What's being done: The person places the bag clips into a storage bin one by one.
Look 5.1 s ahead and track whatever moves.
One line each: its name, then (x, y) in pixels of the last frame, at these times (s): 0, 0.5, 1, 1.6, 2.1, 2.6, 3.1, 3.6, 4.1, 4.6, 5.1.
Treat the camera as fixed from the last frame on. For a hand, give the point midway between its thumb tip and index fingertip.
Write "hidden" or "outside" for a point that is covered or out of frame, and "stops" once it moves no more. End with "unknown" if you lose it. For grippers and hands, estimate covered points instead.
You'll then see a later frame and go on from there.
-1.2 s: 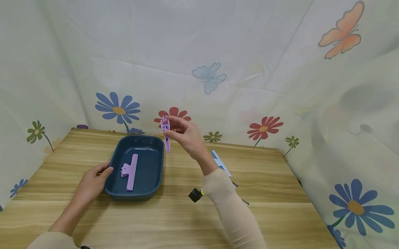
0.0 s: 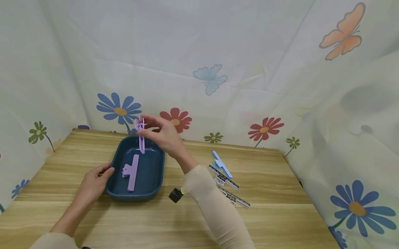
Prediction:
purple bag clip: (141, 135) (138, 146) (139, 165) (139, 172) stops
right hand: (138, 124) (134, 137) (134, 155) (135, 161) (134, 162) (133, 158) (131, 138) (132, 129) (148, 126) (174, 122) (197, 122)

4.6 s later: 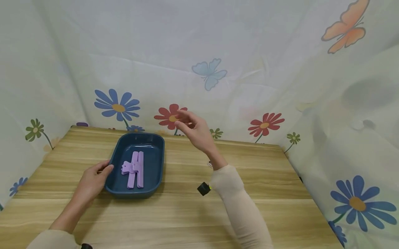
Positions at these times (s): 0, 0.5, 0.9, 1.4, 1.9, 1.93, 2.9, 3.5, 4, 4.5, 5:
right hand: (173, 118) (196, 118) (205, 120) (216, 124) (227, 129) (227, 130) (236, 137) (234, 137) (226, 142) (219, 152) (214, 158)

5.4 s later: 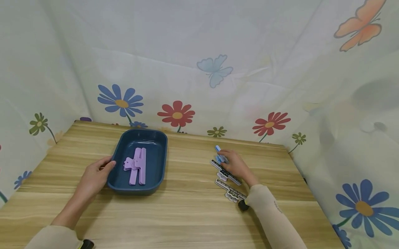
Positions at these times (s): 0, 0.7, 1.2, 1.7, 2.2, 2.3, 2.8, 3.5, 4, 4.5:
light blue bag clip: (223, 158) (222, 158) (223, 157) (231, 157) (234, 152) (233, 151) (236, 142) (248, 126) (249, 126) (243, 126)
right hand: (214, 157) (214, 157) (215, 157) (223, 151) (227, 144) (228, 143) (231, 133) (244, 116) (246, 117) (238, 117)

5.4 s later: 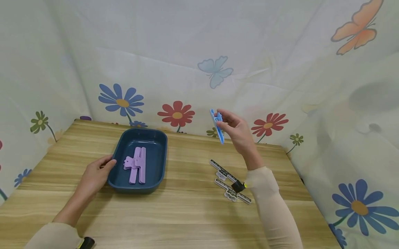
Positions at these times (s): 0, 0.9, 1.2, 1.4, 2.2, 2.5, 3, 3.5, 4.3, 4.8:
light blue bag clip: (218, 125) (188, 125) (178, 124) (171, 125) (148, 128) (143, 127) (143, 126) (142, 126) (147, 141) (148, 150)
right hand: (213, 117) (183, 116) (172, 117) (166, 117) (144, 118) (139, 117) (139, 115) (139, 115) (142, 131) (143, 140)

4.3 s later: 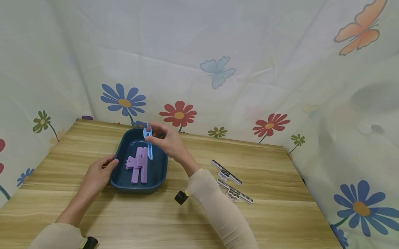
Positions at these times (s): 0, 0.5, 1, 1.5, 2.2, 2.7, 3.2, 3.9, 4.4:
light blue bag clip: (149, 141) (150, 150) (150, 156) (149, 164) stops
right hand: (145, 131) (146, 140) (145, 147) (145, 150) (145, 141) (146, 123) (148, 116) (166, 118) (184, 119)

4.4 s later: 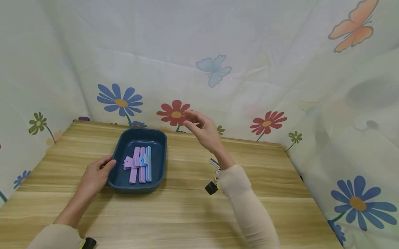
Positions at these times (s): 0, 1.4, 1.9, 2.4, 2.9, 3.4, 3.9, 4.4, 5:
right hand: (181, 118) (224, 130) (231, 133) (231, 136) (227, 143) (219, 154) (216, 164) (213, 169) (217, 170)

